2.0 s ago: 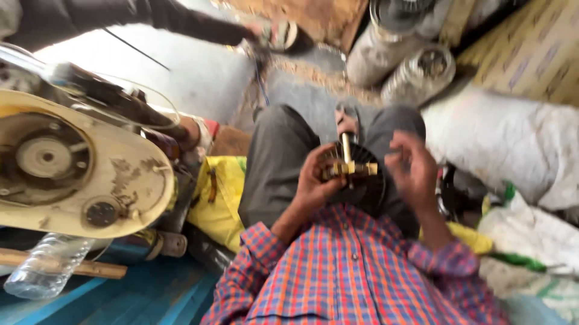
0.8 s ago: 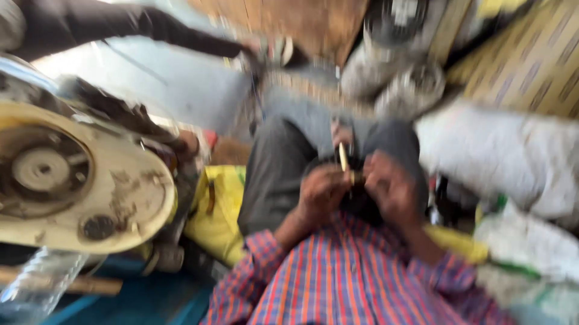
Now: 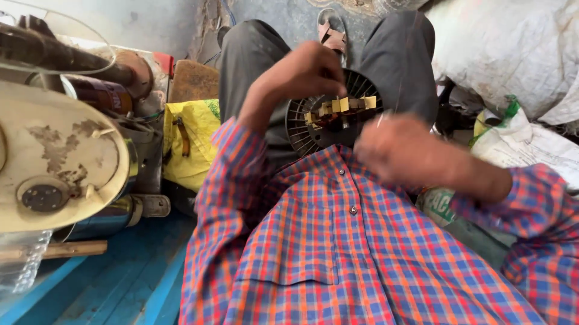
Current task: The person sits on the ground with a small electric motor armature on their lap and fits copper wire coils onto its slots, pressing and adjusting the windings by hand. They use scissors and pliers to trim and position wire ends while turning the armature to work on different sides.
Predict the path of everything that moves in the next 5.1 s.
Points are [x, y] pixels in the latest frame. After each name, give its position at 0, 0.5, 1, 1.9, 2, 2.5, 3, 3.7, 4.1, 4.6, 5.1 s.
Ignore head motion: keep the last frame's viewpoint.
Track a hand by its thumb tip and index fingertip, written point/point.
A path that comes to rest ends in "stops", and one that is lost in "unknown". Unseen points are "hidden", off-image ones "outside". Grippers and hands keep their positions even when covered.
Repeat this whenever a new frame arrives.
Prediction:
small motor armature with copper windings and metal shaft: [343, 107] [342, 110] [353, 112] [353, 112] [353, 112] [353, 112] [345, 112] [331, 122] stops
left hand: [339, 95]/[339, 86] [371, 61]/[356, 55] [361, 93]/[352, 90] [359, 92]/[358, 84] [352, 144]/[363, 136] [359, 84]/[357, 76] [360, 82]/[351, 74] [244, 68]/[244, 68] [294, 79]/[290, 76] stops
right hand: [364, 155]/[375, 155] [383, 70]/[391, 66] [373, 59]/[377, 51] [362, 156]/[366, 153] [363, 127]/[363, 123] [364, 157]/[362, 153] [379, 100]/[378, 103] [379, 71]/[396, 34] [367, 83]/[372, 68] [370, 84]/[377, 70] [386, 94]/[395, 81]

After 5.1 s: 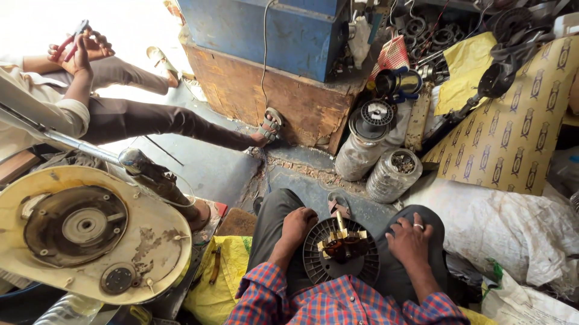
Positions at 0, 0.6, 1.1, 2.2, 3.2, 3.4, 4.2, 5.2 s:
left hand: [317, 219]/[314, 217] [317, 219]/[315, 217] [319, 220]/[315, 218] [318, 222]/[315, 219] [301, 216]/[296, 208] stops
right hand: [388, 236]/[393, 227] [370, 223]/[367, 219] [375, 224]/[386, 203] [378, 226]/[390, 206] [371, 220]/[377, 202] [373, 213]/[376, 206] [369, 219]/[370, 218] [355, 212]/[353, 213]

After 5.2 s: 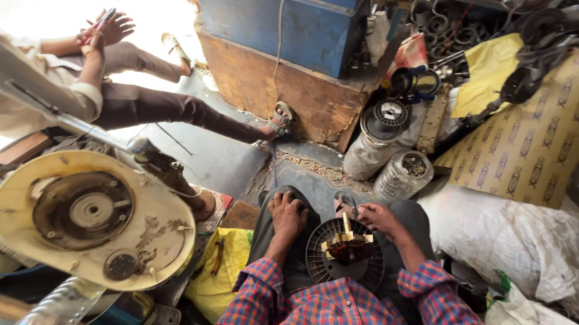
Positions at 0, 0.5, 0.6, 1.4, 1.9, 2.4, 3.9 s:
left hand: [307, 212]/[302, 205] [307, 214]/[303, 205] [308, 215]/[304, 206] [325, 178]/[315, 182] [335, 220]/[335, 218] [328, 208]/[333, 220] [330, 213]/[331, 220]
right hand: [360, 211]/[357, 212] [329, 219]/[337, 223] [331, 217]/[335, 218] [336, 215]/[346, 223] [341, 215]/[342, 220] [342, 214]/[340, 221] [415, 226]/[402, 204]

